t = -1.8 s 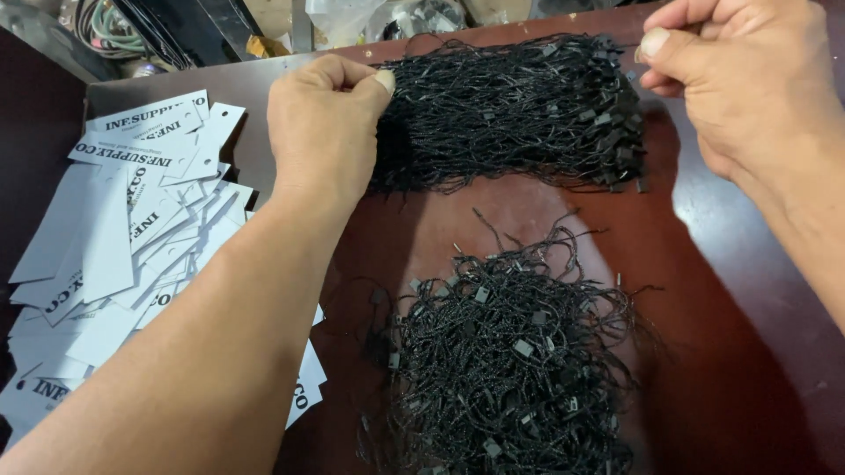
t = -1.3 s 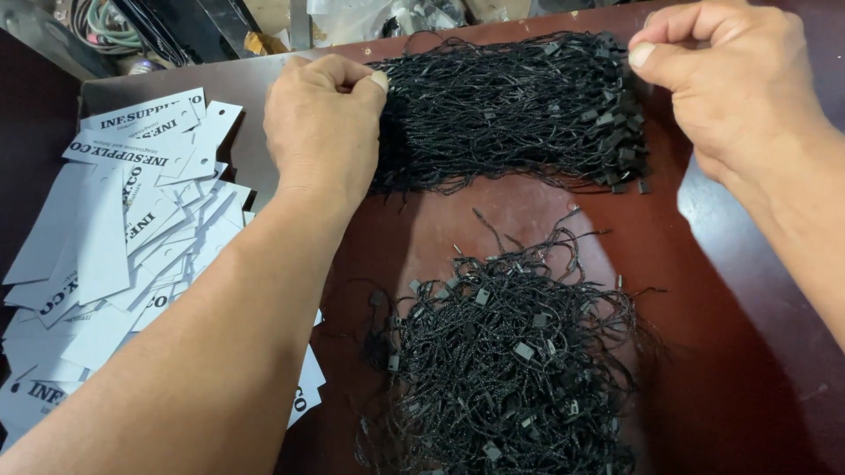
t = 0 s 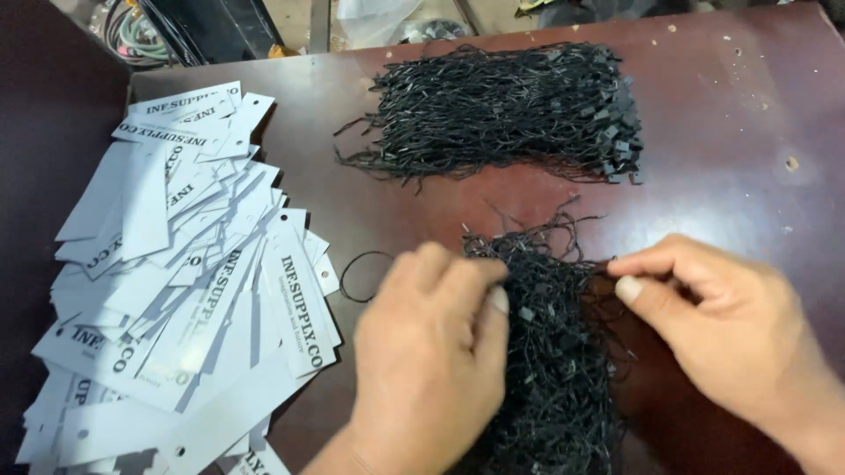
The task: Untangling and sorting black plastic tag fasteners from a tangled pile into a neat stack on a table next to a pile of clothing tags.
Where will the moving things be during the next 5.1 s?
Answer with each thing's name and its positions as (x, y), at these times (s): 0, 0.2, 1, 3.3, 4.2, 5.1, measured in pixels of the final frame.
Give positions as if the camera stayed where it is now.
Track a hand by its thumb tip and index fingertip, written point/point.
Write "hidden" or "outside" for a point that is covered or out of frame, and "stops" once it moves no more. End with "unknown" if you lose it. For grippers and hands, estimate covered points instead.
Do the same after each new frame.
black string tag fastener: hidden hidden (588, 277) (769, 388) (590, 252) (529, 159)
left hand: (494, 290)/(494, 273) (504, 317)/(500, 305) (461, 289)/(467, 284) (695, 473)/outside (421, 264)/(425, 269) (494, 105)/(484, 135)
right hand: (630, 286)/(615, 273) (601, 315)/(590, 300) (652, 301)/(658, 278) (829, 219)/(839, 263) (770, 201)/(755, 198) (575, 175)/(550, 175)

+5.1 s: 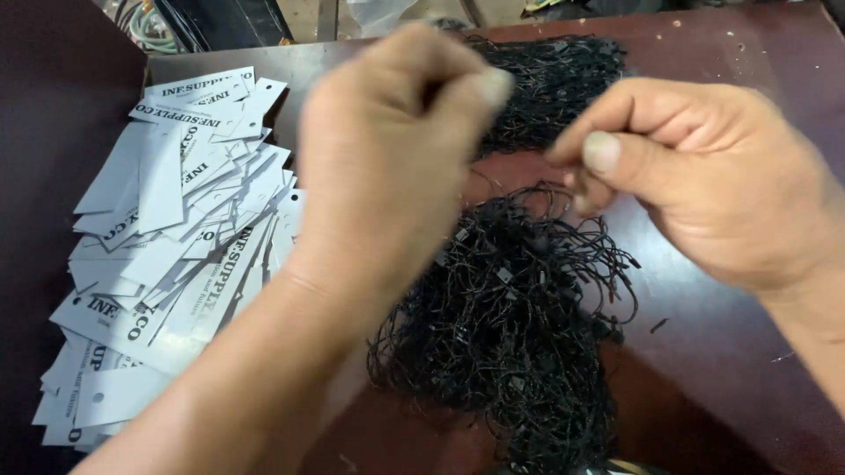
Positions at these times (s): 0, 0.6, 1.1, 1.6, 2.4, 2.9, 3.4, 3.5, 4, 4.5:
black string tag fastener: (535, 132) (505, 100) (525, 106) (532, 82) (537, 143) (519, 155) (517, 156) stops
left hand: (503, 75)/(494, 104) (376, 43)/(376, 71) (398, 98)/(397, 118) (406, 92)/(401, 104) (404, 131)/(398, 141) (397, 146)/(397, 155) stops
right hand: (579, 151)/(554, 151) (648, 148)/(627, 148) (650, 85)/(660, 87) (667, 77)/(660, 72) (674, 137)/(687, 145) (641, 154)/(640, 153) (640, 154)/(635, 156) (638, 153)/(634, 155) (635, 152)/(636, 155) (620, 182)/(592, 188)

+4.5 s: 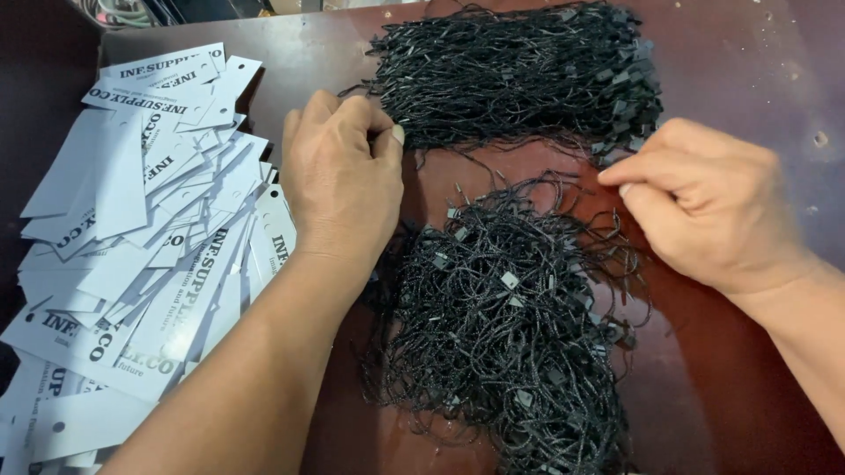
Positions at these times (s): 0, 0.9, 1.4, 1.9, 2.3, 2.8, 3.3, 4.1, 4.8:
left hand: (391, 129)/(388, 145) (384, 129)/(390, 131) (440, 300)/(452, 274) (522, 351)/(512, 319) (521, 316)/(498, 284) (511, 308)/(492, 273) (505, 307)/(488, 272) (509, 302)/(491, 276) (512, 304)/(494, 274)
right hand: (634, 172)/(603, 179) (658, 145)/(634, 145) (561, 330)/(540, 312) (620, 286)/(602, 276) (622, 316)/(602, 285) (629, 293)/(628, 270) (664, 259)/(646, 262) (646, 268)/(653, 247) (639, 294)/(638, 280)

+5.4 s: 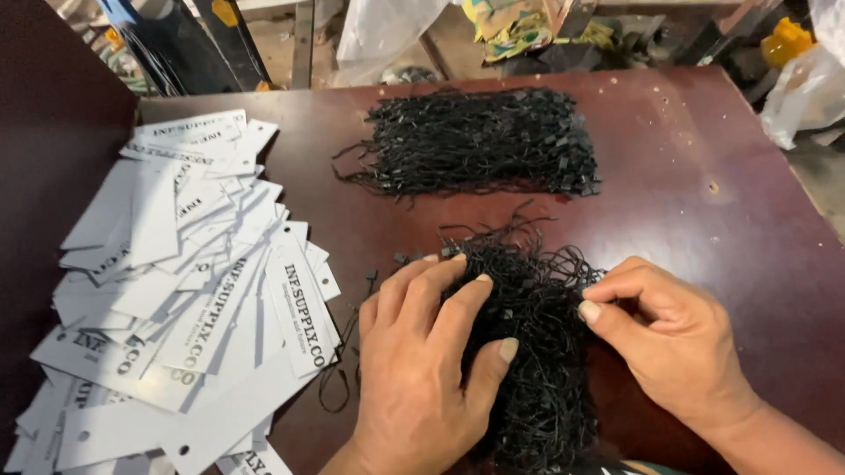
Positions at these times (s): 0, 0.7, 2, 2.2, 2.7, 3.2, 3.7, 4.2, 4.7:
black string tag fastener: (561, 297) (622, 290) (522, 183) (517, 170) (517, 139) (504, 117) (491, 107) (489, 112) hidden
left hand: (508, 337)/(486, 283) (589, 322)/(598, 315) (394, 193)/(408, 203) (402, 167)/(408, 198) (408, 145)/(410, 159) (395, 125)/(395, 135) (382, 115)/(386, 126) (384, 126)/(393, 139) (364, 159)/(376, 136)
right hand: (587, 308)/(589, 302) (642, 270)/(657, 245) (639, 180)/(638, 167) (624, 163)/(635, 151) (610, 135)/(623, 123) (604, 110)/(602, 108) (583, 107)/(584, 101) (579, 107)/(581, 101) (640, 127)/(639, 109)

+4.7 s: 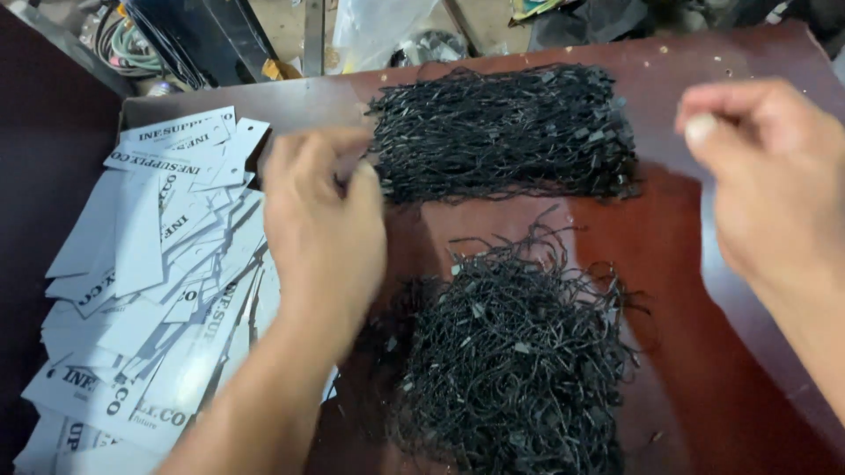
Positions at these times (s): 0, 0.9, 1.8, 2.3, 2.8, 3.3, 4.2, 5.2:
black string tag fastener: hidden (608, 314) (627, 342) (648, 364) (641, 376) (650, 395) (635, 375) (651, 397)
left hand: (357, 172)/(370, 144) (507, 345)/(498, 324) (552, 351)/(541, 316) (620, 384)/(618, 358) (635, 390)/(622, 369) (656, 418)/(640, 398) (618, 395)/(621, 407) (706, 452)/(690, 368)
right hand: (694, 120)/(694, 97) (648, 319)/(651, 318) (662, 354)/(648, 339) (677, 368)/(656, 338) (659, 367)/(642, 361) (660, 385)/(678, 377) (631, 387)/(621, 371) (660, 421)/(647, 392)

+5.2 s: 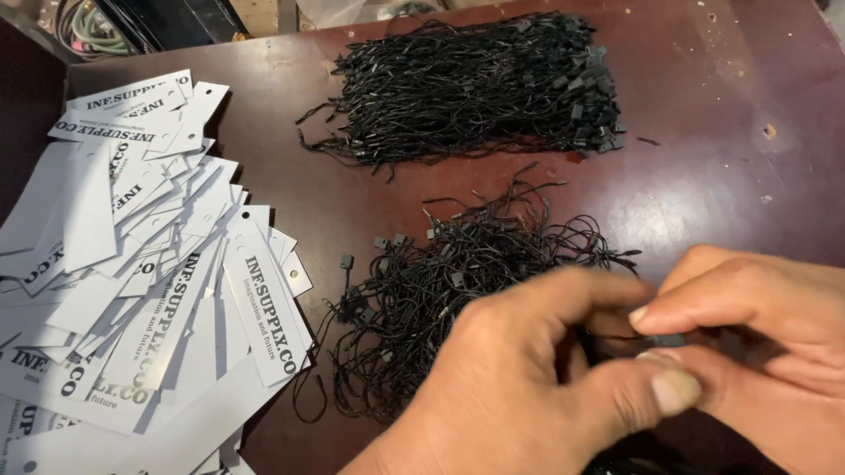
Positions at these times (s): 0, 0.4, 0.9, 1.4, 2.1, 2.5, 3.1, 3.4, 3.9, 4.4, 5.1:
black string tag fastener: (634, 339) (658, 341) (746, 329) (684, 340) (542, 287) (532, 282) (498, 120) (485, 65) (478, 77) hidden hidden
left hand: (690, 385)/(674, 307) (650, 360)/(607, 361) (738, 425)/(699, 405) (685, 405)/(620, 238) (438, 299)/(432, 335) (394, 305)/(369, 356) (348, 146)/(362, 168) (348, 92)/(360, 111) (351, 109)/(350, 124) (352, 180)/(357, 159) (451, 300)/(445, 281)
right hand: (643, 364)/(629, 335) (701, 333)/(703, 300) unknown

